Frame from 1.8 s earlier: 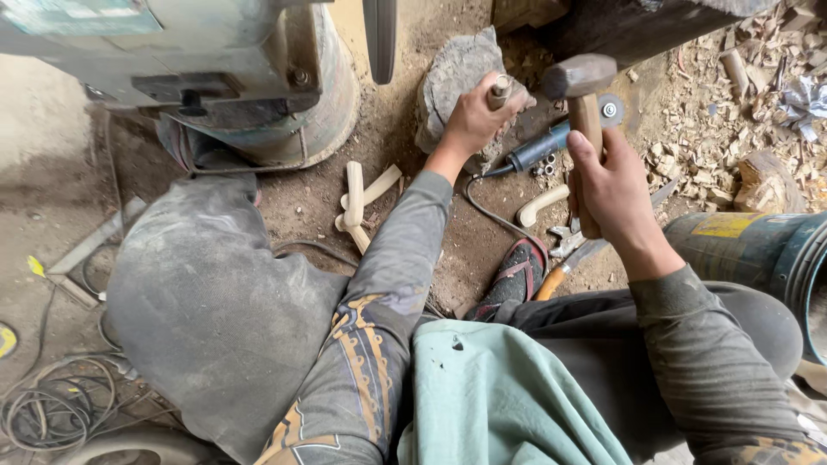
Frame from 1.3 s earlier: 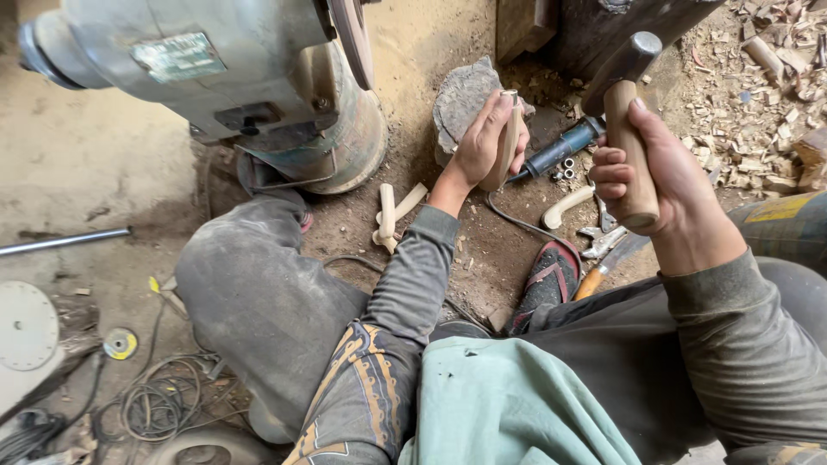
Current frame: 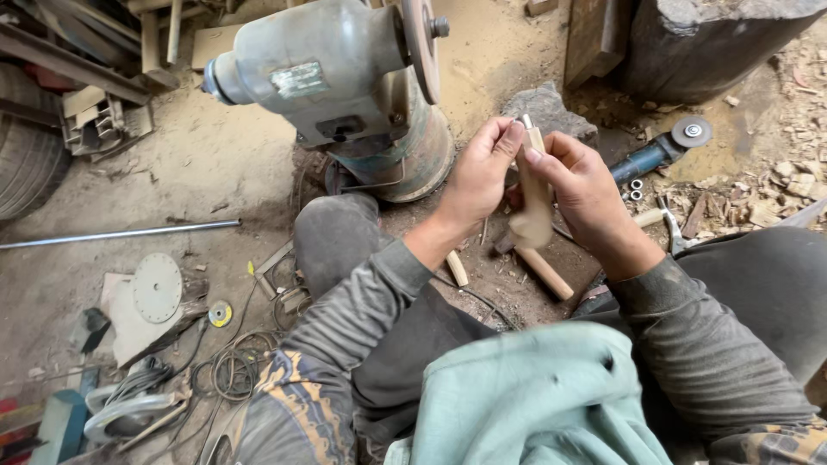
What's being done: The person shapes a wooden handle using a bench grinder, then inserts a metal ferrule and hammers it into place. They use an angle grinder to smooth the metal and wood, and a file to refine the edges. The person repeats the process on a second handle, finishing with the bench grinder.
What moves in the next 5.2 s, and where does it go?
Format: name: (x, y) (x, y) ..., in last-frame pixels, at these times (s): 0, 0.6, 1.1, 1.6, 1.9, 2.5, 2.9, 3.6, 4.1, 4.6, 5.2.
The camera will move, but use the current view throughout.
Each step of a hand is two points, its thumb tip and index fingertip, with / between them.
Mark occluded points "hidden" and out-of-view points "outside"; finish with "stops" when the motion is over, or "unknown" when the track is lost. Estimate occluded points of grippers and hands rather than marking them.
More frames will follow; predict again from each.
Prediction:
curved wooden handle with metal ferrule: (534, 187) (537, 175) (545, 140) (517, 125) (524, 140) (574, 123) (553, 171) (532, 173) (524, 134) (481, 135) (469, 127)
left hand: (516, 126)/(533, 132) (514, 137)/(524, 130) (546, 188)/(512, 139) (485, 142)/(522, 143) (503, 162)/(530, 160) (365, 159)/(373, 166) (348, 140)/(361, 149) (499, 188)/(482, 142) (508, 172)/(510, 170) (473, 165)/(475, 181) (460, 153)/(468, 172)
right hand: (528, 152)/(518, 156) (530, 141)/(528, 157) (588, 92)/(529, 98) (555, 121)/(541, 90) (540, 124)/(533, 102) (582, 100)/(561, 96) (558, 162)/(546, 150) (539, 158)/(521, 155) (534, 130)/(524, 117) (494, 101)/(490, 86) (475, 93)/(470, 84)

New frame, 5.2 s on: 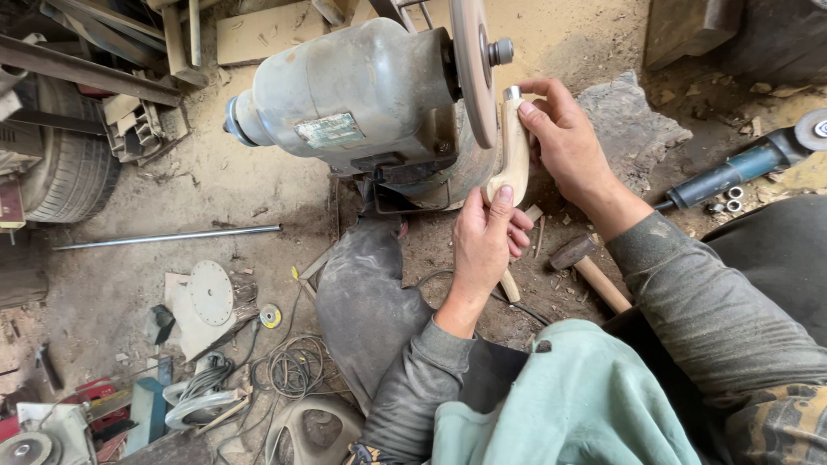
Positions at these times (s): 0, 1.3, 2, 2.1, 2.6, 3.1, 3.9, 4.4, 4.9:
curved wooden handle with metal ferrule: (516, 150) (512, 153) (515, 147) (513, 149) (513, 153) (512, 154) (512, 149) (512, 156) (560, 161)
left hand: (506, 187)/(514, 201) (487, 190)/(518, 198) (515, 187)/(514, 200) (511, 190)/(514, 202) (493, 193)/(514, 193) (493, 190)/(523, 203) (506, 191)/(511, 203) (492, 195)/(515, 192) (532, 204)/(545, 204)
right hand: (523, 107)/(516, 91) (512, 103)/(522, 90) (527, 100)/(518, 86) (524, 99)/(518, 87) (517, 106)/(530, 91) (514, 104)/(531, 85) (521, 102)/(526, 101) (513, 105)/(526, 107) (582, 135)/(569, 119)

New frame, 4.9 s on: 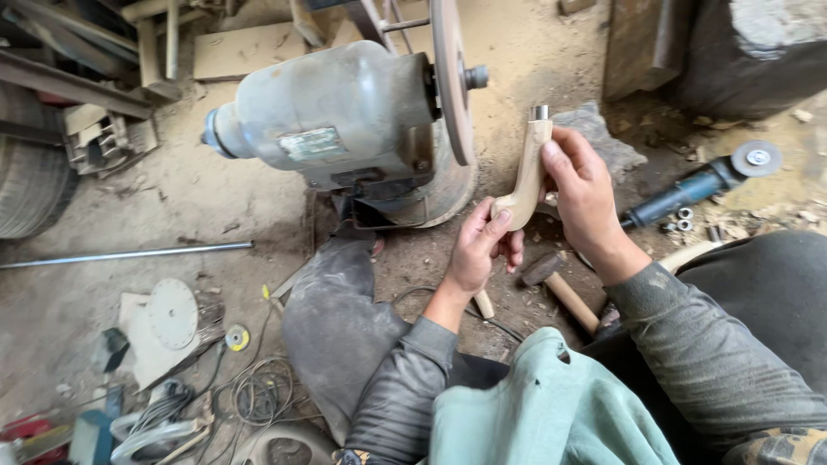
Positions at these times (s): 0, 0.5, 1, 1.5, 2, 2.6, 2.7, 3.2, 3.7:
curved wooden handle with metal ferrule: (529, 172) (569, 205) (560, 208) (551, 190) (494, 178) (486, 145) (485, 139) (484, 133) (526, 178)
left hand: (504, 212)/(517, 213) (571, 245)/(555, 199) (562, 238)/(575, 214) (573, 236)/(559, 223) (534, 225)/(532, 222) (510, 188)/(515, 195) (505, 180)/(514, 189) (511, 171)/(516, 184) (542, 225)/(523, 196)
right hand: (547, 148)/(535, 134) (563, 218)/(593, 170) (592, 198)/(575, 178) (568, 158)/(561, 125) (489, 147)/(489, 121) (482, 106)/(488, 90) (486, 100)/(491, 86) (491, 91)/(495, 78) (538, 159)/(546, 112)

